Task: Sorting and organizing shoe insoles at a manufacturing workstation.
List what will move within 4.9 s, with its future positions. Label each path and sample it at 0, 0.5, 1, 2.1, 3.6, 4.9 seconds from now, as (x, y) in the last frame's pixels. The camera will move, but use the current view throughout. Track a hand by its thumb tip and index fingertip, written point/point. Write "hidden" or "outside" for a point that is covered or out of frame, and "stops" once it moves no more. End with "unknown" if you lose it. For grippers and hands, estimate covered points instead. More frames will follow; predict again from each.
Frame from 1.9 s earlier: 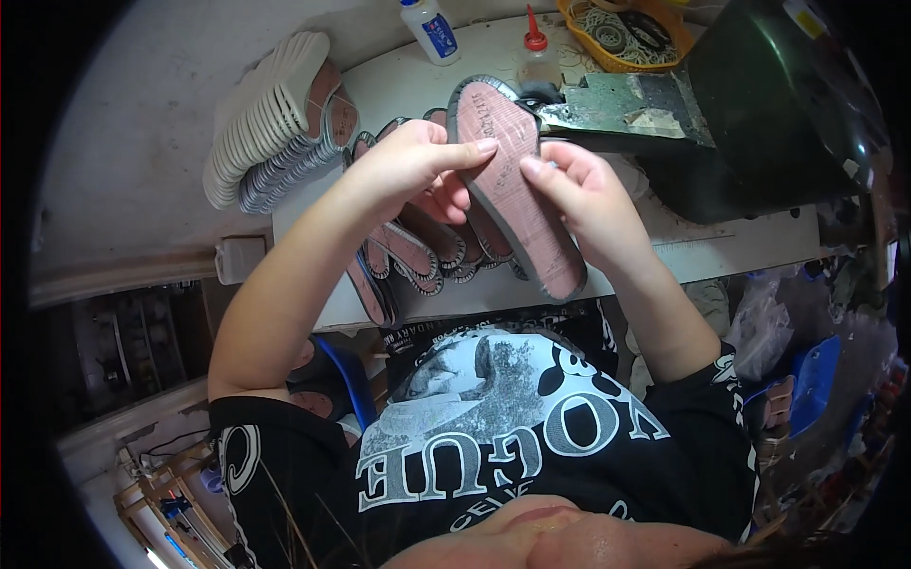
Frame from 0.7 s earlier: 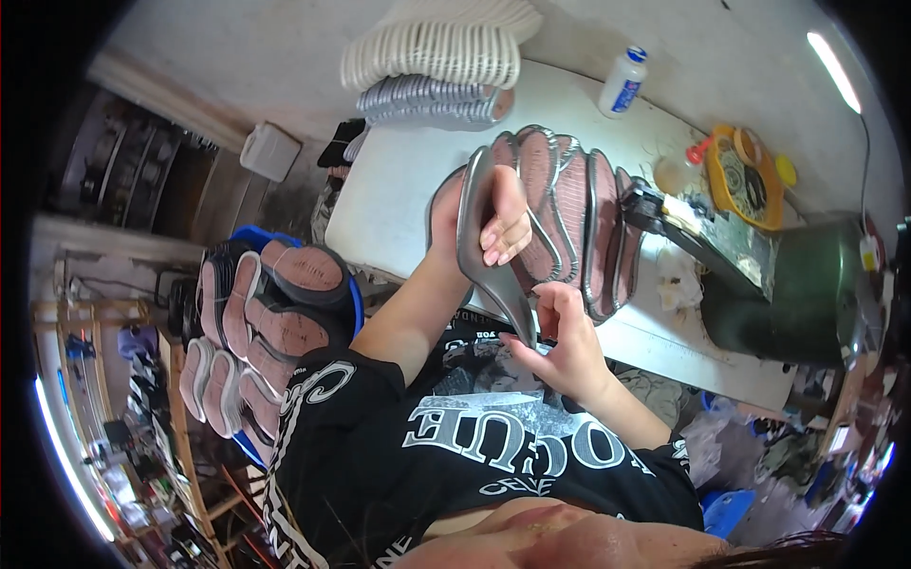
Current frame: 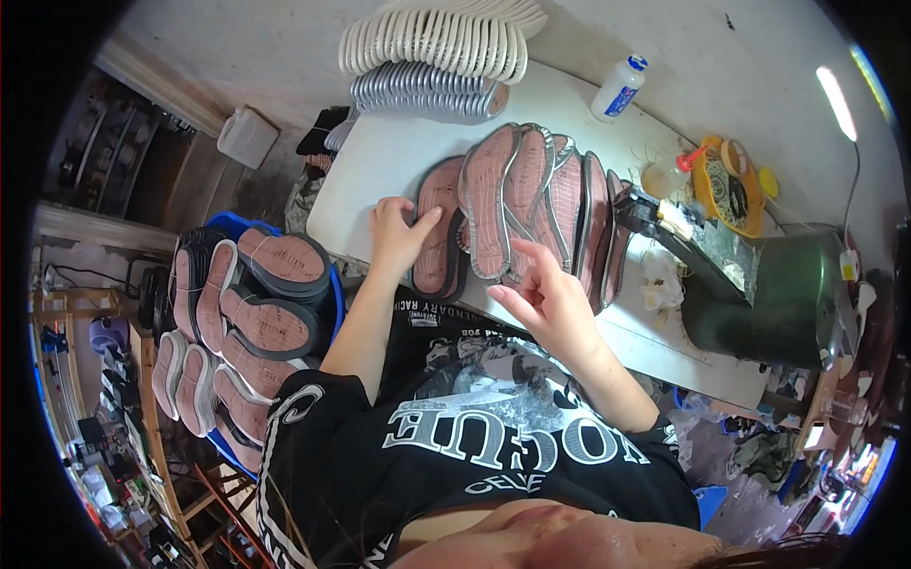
pink insole with gray edging: (438, 228) (474, 216) (637, 300) (684, 218) (612, 218) (660, 217)
left hand: (436, 216)/(407, 208) (438, 201)/(434, 183) (609, 245)/(617, 231) (656, 147)/(644, 159) (638, 202)/(605, 199) (662, 211)/(633, 198)
right hand: (496, 294)/(527, 247) (533, 292)/(540, 254) (589, 301)/(580, 254) (656, 266)/(623, 271) (662, 214)/(637, 210) (623, 268)/(600, 264)

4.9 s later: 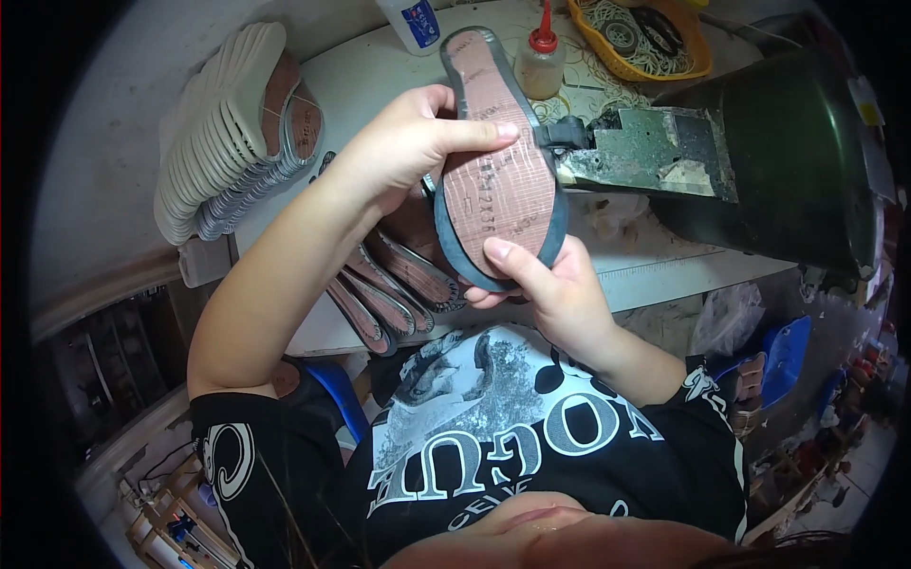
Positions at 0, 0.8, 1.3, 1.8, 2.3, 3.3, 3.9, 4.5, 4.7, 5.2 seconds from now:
pink insole with gray edging: (495, 164) (485, 161) (438, 194) (496, 210) (507, 183) (357, 184) stops
pink insole with gray edging: hidden hidden hidden hidden hidden hidden (238, 293) (459, 287) (470, 269) (488, 195)
left hand: (515, 133)/(493, 120) (491, 174)/(476, 125) (500, 160)/(447, 159) (514, 147)/(469, 188) (500, 136)/(462, 162) (336, 268)/(340, 270) (236, 321)/(244, 321) (427, 239)/(446, 190) (450, 233)/(448, 186) (441, 106)/(451, 95)
right hand: (496, 246)/(475, 246) (532, 200)/(491, 196) (541, 155)/(506, 170) (497, 215)/(490, 186) (556, 270)/(539, 277) (458, 304)/(454, 294) (498, 309)/(489, 291) (495, 307)/(463, 251) (488, 287)/(476, 258) (554, 160)/(501, 195)

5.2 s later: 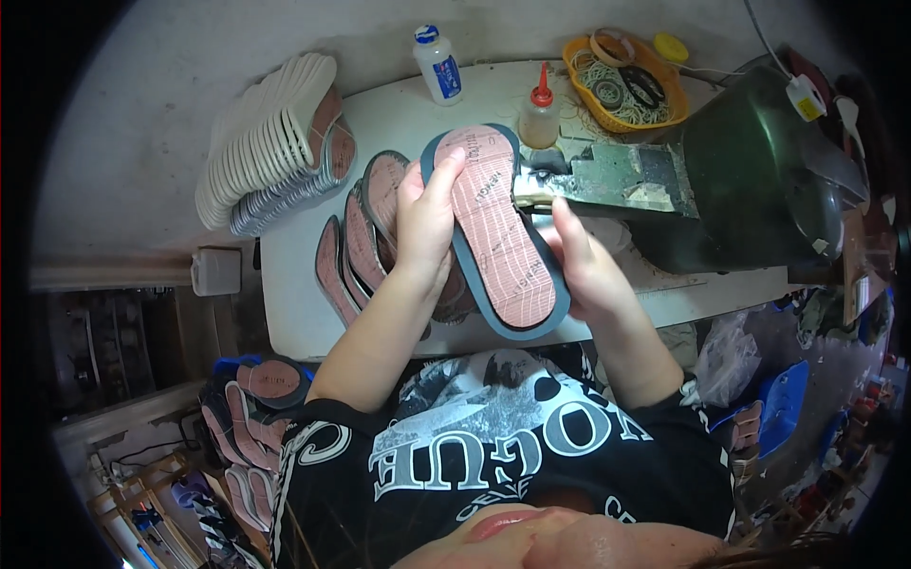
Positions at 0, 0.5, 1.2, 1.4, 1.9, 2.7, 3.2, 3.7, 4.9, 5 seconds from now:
pink insole with gray edging: (494, 230) (504, 194) (473, 205) (441, 213) (454, 243) (495, 208) (489, 214) (484, 223) (486, 226) (492, 222)
left hand: (459, 155)/(467, 148) (485, 106)/(487, 122) (499, 188)/(469, 160) (503, 191)/(459, 181) (503, 173)/(479, 201) (500, 175)/(486, 172) (494, 173)/(460, 123) (497, 200)/(476, 158) (487, 185)/(461, 214) (490, 176)/(463, 206)
right hand: (548, 200)/(504, 231) (526, 252)/(487, 268) (531, 199)/(487, 213) (538, 190)/(495, 203) (525, 182)/(503, 197) (508, 229)/(487, 231) (498, 255)/(470, 261) (536, 223)/(493, 234) (517, 266)/(497, 268) (536, 276)/(515, 282)

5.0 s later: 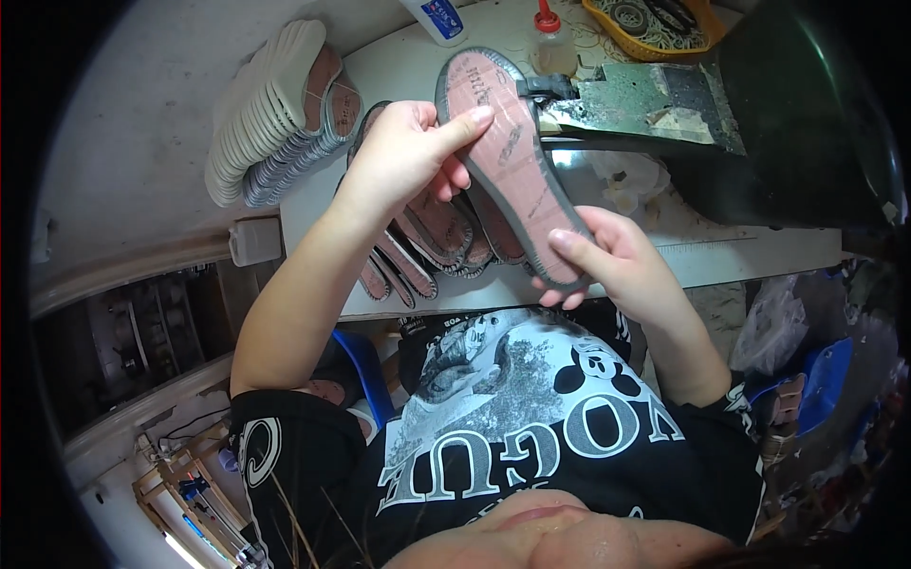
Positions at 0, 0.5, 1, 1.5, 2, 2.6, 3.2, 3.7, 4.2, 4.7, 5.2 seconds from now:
pink insole with gray edging: (515, 168) (437, 171) (416, 262) (444, 160) (417, 177) (387, 194) (362, 160) (409, 242) stops
bunch of gray-edged insoles: hidden hidden (295, 310) (381, 239) (388, 238) (390, 251) (362, 266) (359, 259) (373, 261) (358, 267) (365, 258)
left hand: (497, 115)/(473, 151) (364, 107)/(409, 85) (335, 254)/(362, 267) (384, 226)/(350, 224) (367, 217)/(376, 209) (397, 231)/(374, 208) (346, 247)/(357, 227) (354, 236)/(345, 220) (378, 240)/(336, 215) (374, 242)/(317, 236) (381, 240)/(323, 227)
right hand: (559, 229)/(538, 236) (425, 307)/(467, 304) (465, 351)/(484, 310) (497, 251)/(525, 182) (467, 247)/(453, 201) (425, 262)/(404, 220) (403, 227)/(399, 178) (404, 294)/(382, 231) (417, 251)/(436, 228) (421, 267)/(411, 222) (433, 325)/(425, 280)

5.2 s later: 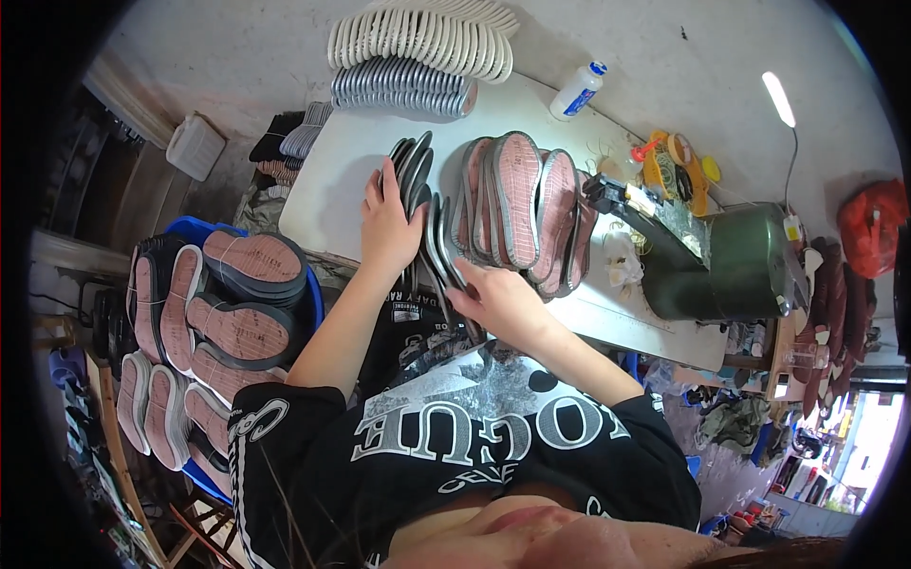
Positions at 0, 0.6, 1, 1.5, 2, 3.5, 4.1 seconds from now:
pink insole with gray edging: (555, 213) (555, 213) (555, 213) (555, 213) (555, 213) (508, 189) (477, 197)
left hand: (424, 207)/(385, 160) (438, 191)/(374, 162) (434, 196)/(379, 154) (427, 201)/(379, 154) (420, 193)/(365, 151) (442, 203)/(394, 150) (429, 202)/(385, 150)
right hand: (453, 299)/(460, 258) (430, 257)/(453, 214) (444, 250)/(458, 227) (470, 224)/(498, 187) (450, 202)/(497, 161) (485, 210)/(523, 181) (453, 208)/(506, 179)

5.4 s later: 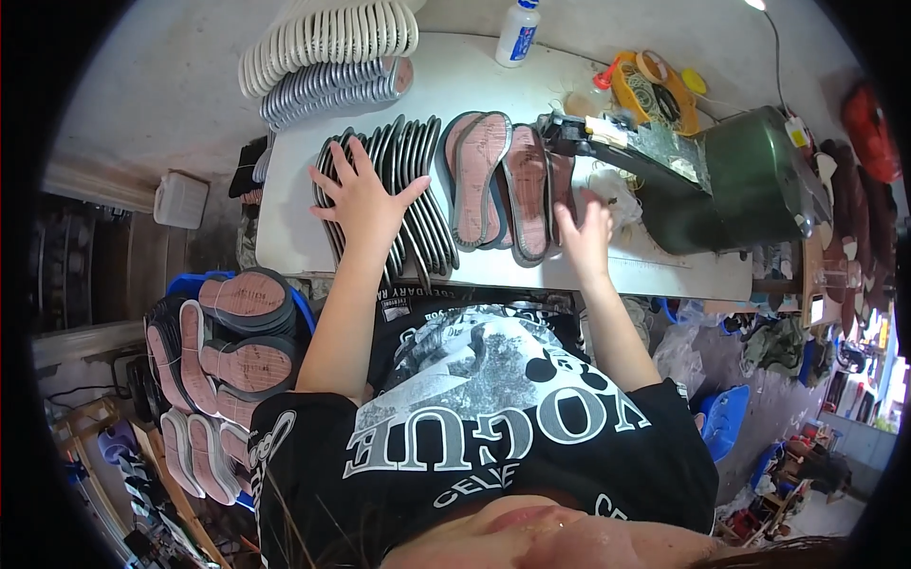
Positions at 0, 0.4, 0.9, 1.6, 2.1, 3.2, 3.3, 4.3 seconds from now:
pink insole with gray edging: (494, 199) (489, 191) (494, 190) (564, 263) (537, 204) (567, 152) (567, 151) (558, 129)
right hand: (546, 212)/(561, 199) (490, 217)/(504, 213) (507, 227)/(509, 225) (601, 291)/(602, 289) (615, 256)/(570, 245) (587, 223)/(568, 236) (587, 222)/(567, 235) (605, 139)/(568, 149)

